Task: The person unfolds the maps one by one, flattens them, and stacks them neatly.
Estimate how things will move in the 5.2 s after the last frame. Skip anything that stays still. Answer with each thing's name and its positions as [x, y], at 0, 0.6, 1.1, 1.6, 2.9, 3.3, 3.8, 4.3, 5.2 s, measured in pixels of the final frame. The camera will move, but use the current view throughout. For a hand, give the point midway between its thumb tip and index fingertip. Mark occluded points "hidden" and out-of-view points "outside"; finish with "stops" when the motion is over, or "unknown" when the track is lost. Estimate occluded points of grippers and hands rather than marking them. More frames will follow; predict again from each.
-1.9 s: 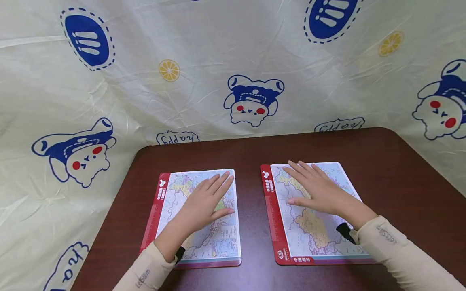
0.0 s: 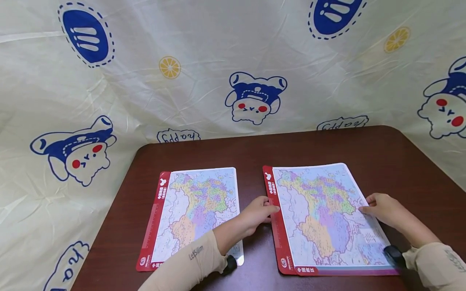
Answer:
red-bordered folding China map: [323, 216] [313, 200] [292, 184] [270, 184] [262, 189] [265, 186] [279, 179] [300, 170] [289, 166]
left hand: [286, 204] [271, 188] [251, 180] [230, 181] [214, 183] [205, 180] [191, 177] [180, 175] [173, 168]
right hand: [368, 206] [361, 190] [344, 178] [322, 177] [319, 173] [334, 167] [367, 162] [401, 161] [418, 151]

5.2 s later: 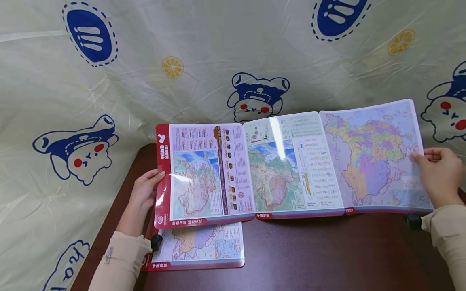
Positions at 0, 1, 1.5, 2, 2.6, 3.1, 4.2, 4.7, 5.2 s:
left hand: [174, 168] [180, 157] [184, 157] [186, 163] [191, 164] [207, 172] [221, 201] [223, 196] [223, 196]
right hand: [422, 154] [403, 141] [397, 139] [393, 145] [358, 137] [316, 157] [300, 194] [301, 190] [300, 189]

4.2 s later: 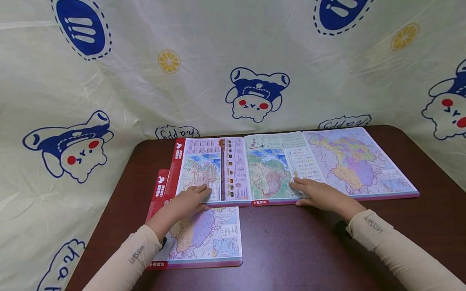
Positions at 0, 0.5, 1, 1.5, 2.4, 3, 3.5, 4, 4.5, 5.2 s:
red-bordered folding China map: [194, 221] [194, 221] [194, 221] [194, 221] [194, 221] [194, 221] [192, 226] [198, 233] [196, 246] [194, 255]
left hand: [219, 199] [221, 194] [221, 194] [222, 193] [222, 193] [204, 183] [174, 183] [173, 189] [175, 195] [173, 207]

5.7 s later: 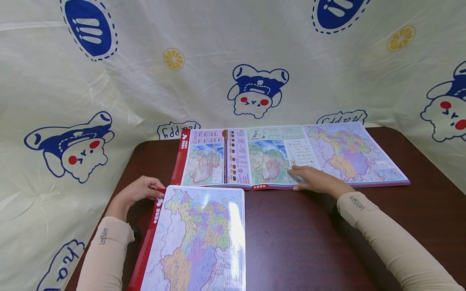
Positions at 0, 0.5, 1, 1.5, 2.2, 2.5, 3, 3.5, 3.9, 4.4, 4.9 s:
red-bordered folding China map: [196, 238] [199, 223] [208, 208] [218, 200] [228, 194] [230, 185] [241, 167] [242, 163] [243, 163] [250, 161] [257, 159]
left hand: [177, 192] [176, 171] [179, 158] [184, 152] [187, 148] [194, 157] [207, 173] [209, 179] [209, 180] [204, 179] [199, 178]
right hand: [297, 179] [296, 179] [297, 179] [279, 181] [282, 207] [283, 202] [293, 187] [295, 183] [296, 180] [307, 174] [325, 167]

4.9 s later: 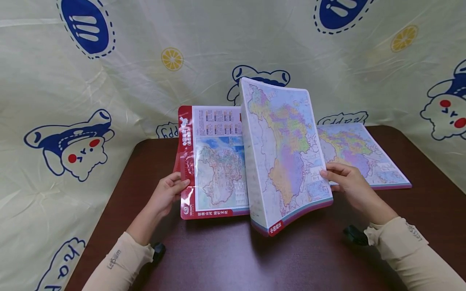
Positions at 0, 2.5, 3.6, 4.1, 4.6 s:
red-bordered folding China map: [256, 160] [287, 160] stops
left hand: [198, 178] [187, 160] [187, 171] [203, 178] [206, 185]
right hand: [325, 168] [416, 154] [408, 148] [360, 160] [342, 180]

